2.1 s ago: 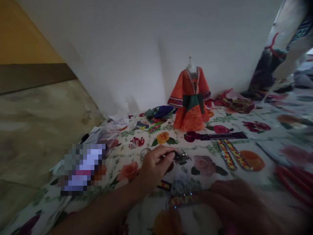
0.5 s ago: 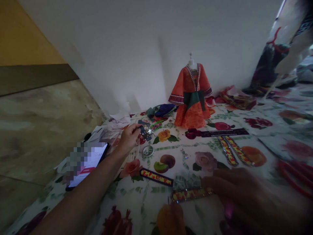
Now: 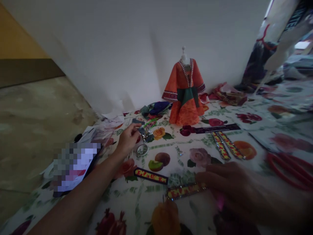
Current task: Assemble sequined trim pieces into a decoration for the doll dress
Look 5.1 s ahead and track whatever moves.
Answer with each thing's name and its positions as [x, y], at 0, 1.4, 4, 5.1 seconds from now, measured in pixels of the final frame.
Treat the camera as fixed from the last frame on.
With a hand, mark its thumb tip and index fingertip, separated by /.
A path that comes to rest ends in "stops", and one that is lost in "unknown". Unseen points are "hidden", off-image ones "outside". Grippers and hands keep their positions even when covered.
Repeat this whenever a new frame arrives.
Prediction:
sequined yellow and red trim strip: [187, 191] [187, 191] [188, 175] [189, 172]
pink pen tool: [220, 201] [236, 164] [225, 130] [197, 141]
left hand: [140, 132]/[141, 126] [146, 134]/[148, 129] [181, 175]/[184, 179] [188, 193]/[193, 193]
right hand: [217, 186]/[199, 186] [222, 162]/[207, 157] [200, 135]/[193, 135] [186, 148]/[190, 154]

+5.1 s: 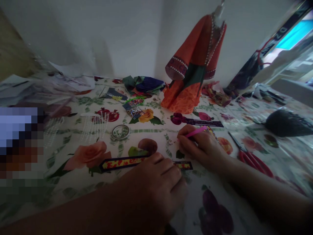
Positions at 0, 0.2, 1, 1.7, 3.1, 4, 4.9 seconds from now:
sequined yellow and red trim strip: [178, 165] [178, 165] [179, 164] [175, 160] hidden hidden [186, 160]
pink pen tool: [195, 133] [194, 133] [201, 131] [203, 136] [211, 139] [205, 132] [197, 146]
left hand: [176, 189]/[179, 188] [176, 188]/[179, 189] [179, 190]/[184, 183] [180, 187]/[179, 174] unknown
right hand: [180, 139]/[182, 145] [180, 138]/[181, 144] [183, 136]/[185, 143] [188, 145]/[189, 152] [191, 147]/[194, 156] [192, 136]/[187, 140] [187, 150]/[180, 146]

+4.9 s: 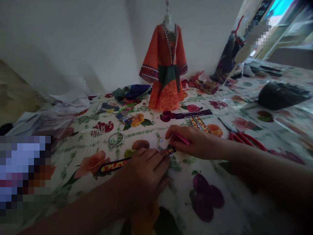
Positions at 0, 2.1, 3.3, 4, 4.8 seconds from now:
sequined yellow and red trim strip: [167, 151] [158, 160] [161, 168] [161, 156] [161, 157]
pink pen tool: [181, 138] [182, 147] [180, 142] [181, 143] [183, 143]
left hand: [172, 174]/[171, 159] [167, 168]/[163, 155] [162, 159]/[161, 163] [160, 158]/[158, 163] [160, 155]/[157, 162]
right hand: [174, 143]/[167, 141] [166, 159]/[165, 152] [165, 159]/[161, 147] [162, 153]/[166, 156] [161, 155]/[167, 155]

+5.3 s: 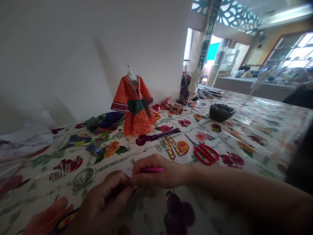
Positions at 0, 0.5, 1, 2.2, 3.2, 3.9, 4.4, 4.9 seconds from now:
sequined yellow and red trim strip: [136, 187] [135, 183] [133, 183] [134, 183] [134, 184] [133, 193] [135, 190] [135, 192]
left hand: [133, 184]/[133, 193] [134, 183]/[131, 193] [133, 183]/[129, 196] [133, 182]/[133, 193] [131, 183]/[128, 197] [131, 185]/[128, 200] [131, 182]/[126, 199] [130, 183]/[125, 199]
right hand: [130, 188]/[139, 184] [132, 172]/[140, 182] [130, 175]/[142, 181] [132, 177]/[141, 185] [131, 182]/[140, 184] [130, 189]/[139, 187] [130, 191]/[137, 188] [129, 196]/[139, 188]

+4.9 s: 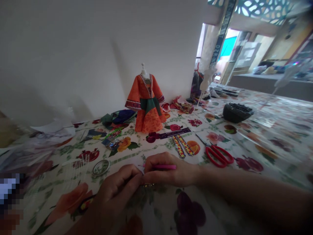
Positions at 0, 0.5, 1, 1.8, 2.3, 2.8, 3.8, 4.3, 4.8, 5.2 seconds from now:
sequined yellow and red trim strip: [148, 184] [148, 181] [141, 181] [139, 179] [138, 178] [134, 165] [133, 164] [133, 190] stops
pink pen tool: [163, 167] [163, 167] [165, 166] [164, 166] [169, 163] [169, 156] [166, 152] [166, 171] [165, 172] [163, 174]
left hand: [143, 176]/[138, 190] [143, 173]/[138, 191] [136, 169]/[136, 187] [135, 169]/[137, 186] [135, 168]/[133, 186] [127, 157]/[127, 167] [123, 154]/[124, 163] [139, 176]/[138, 186] [119, 159]/[126, 176] [0, 146]/[52, 172]
right hand: [143, 187]/[151, 182] [143, 185]/[150, 180] [144, 175]/[156, 180] [144, 175]/[154, 180] [145, 168]/[153, 177] [147, 158]/[154, 166] [149, 151]/[149, 154] [151, 180]/[149, 168] unknown

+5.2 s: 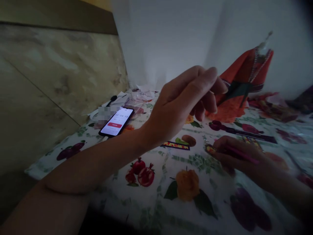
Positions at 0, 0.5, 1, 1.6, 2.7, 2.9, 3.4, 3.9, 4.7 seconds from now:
sequined yellow and red trim strip: [211, 149] [215, 158] [238, 172] [252, 184] [257, 186] stops
pink pen tool: [241, 154] [226, 158] [230, 156] [262, 156] [269, 153] [272, 150] [252, 157] [260, 148] [267, 151]
thin roll of tape: [170, 126] [170, 126] [170, 126] [170, 126] [170, 127] [171, 126] [207, 149] [214, 153] [212, 148]
left hand: [212, 72]/[229, 98] [241, 106]/[244, 129] [209, 177]/[210, 175] [218, 187]/[218, 176] [172, 132]/[172, 132] [172, 130]/[173, 132] [206, 160]/[209, 163] [211, 164]/[213, 168] [211, 161]/[214, 161]
right hand: [211, 154]/[215, 155] [211, 157]/[214, 153] [222, 158]/[217, 153] [245, 156]/[248, 160] [240, 139]/[225, 142] [244, 137]/[224, 136] [226, 153]/[229, 170] [233, 146]/[233, 161] [238, 154]/[235, 157]

